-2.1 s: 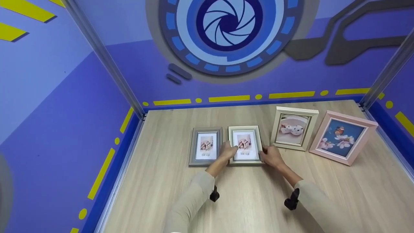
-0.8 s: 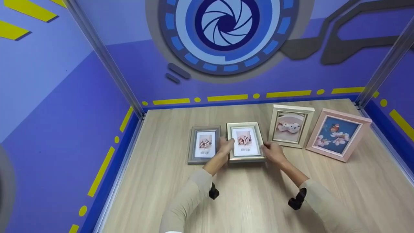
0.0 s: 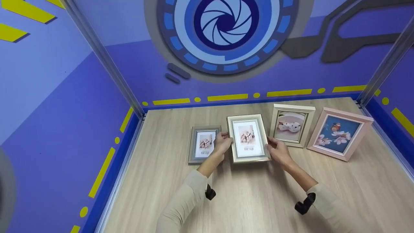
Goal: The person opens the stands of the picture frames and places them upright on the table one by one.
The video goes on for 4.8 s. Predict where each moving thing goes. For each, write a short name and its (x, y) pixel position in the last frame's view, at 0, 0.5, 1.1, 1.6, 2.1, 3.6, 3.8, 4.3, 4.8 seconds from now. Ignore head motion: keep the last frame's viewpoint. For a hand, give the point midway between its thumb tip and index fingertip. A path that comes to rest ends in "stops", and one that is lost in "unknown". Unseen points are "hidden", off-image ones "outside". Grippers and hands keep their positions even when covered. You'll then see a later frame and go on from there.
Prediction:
gold picture frame: (248, 138) (250, 140) (255, 142) (260, 144) (263, 144) (270, 146) stops
left hand: (233, 140) (236, 140) (245, 142) (259, 144) (265, 144) (267, 159) stops

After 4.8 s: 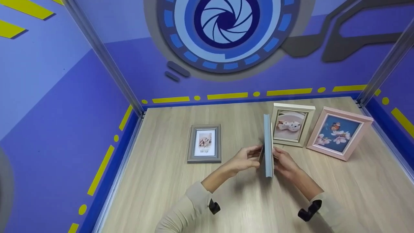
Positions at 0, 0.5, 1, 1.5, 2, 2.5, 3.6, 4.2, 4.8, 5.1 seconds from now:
gold picture frame: (268, 145) (270, 145) (270, 146) (268, 146) (268, 146) (260, 147) (248, 138) (244, 130) (245, 124) (246, 123)
left hand: (264, 158) (261, 155) (258, 155) (258, 155) (260, 147) (251, 150) (233, 142) (230, 133) (231, 126) (231, 125)
right hand: (271, 150) (271, 150) (271, 151) (271, 151) (275, 151) (274, 150) (268, 142) (264, 135) (264, 131) (262, 131)

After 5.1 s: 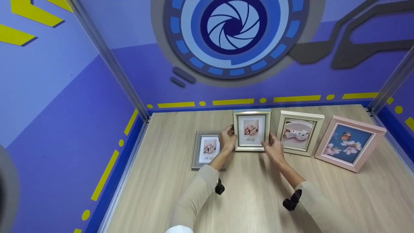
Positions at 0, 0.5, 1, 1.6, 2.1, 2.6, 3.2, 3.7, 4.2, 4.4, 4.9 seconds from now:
left hand: (236, 133) (238, 134) (238, 135) (217, 141) (196, 148) (196, 155) (196, 158) (195, 158) (195, 158) (197, 159) (201, 155)
right hand: (269, 139) (270, 141) (272, 144) (258, 164) (238, 166) (226, 165) (228, 162) (228, 162) (227, 163) (230, 163) (239, 161)

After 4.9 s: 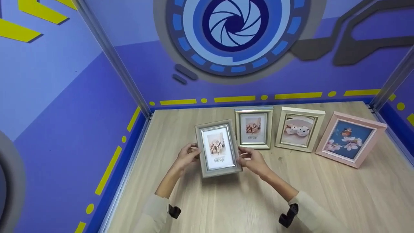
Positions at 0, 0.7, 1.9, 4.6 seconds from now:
grey picture frame: (218, 148) (236, 148) (257, 153) (271, 153)
left hand: (203, 151) (222, 148) (252, 150) (254, 160)
right hand: (240, 156) (255, 150) (262, 158) (267, 163)

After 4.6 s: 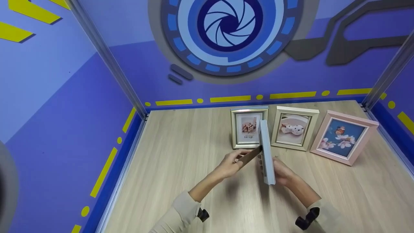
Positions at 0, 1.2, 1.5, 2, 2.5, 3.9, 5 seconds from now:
grey picture frame: (267, 152) (263, 153) (258, 156) (253, 157) (247, 156) (211, 145) (208, 135)
left hand: (250, 159) (248, 156) (250, 155) (242, 158) (233, 159) (198, 151) (196, 140)
right hand: (263, 162) (267, 158) (269, 158) (270, 158) (267, 158) (232, 146) (226, 137)

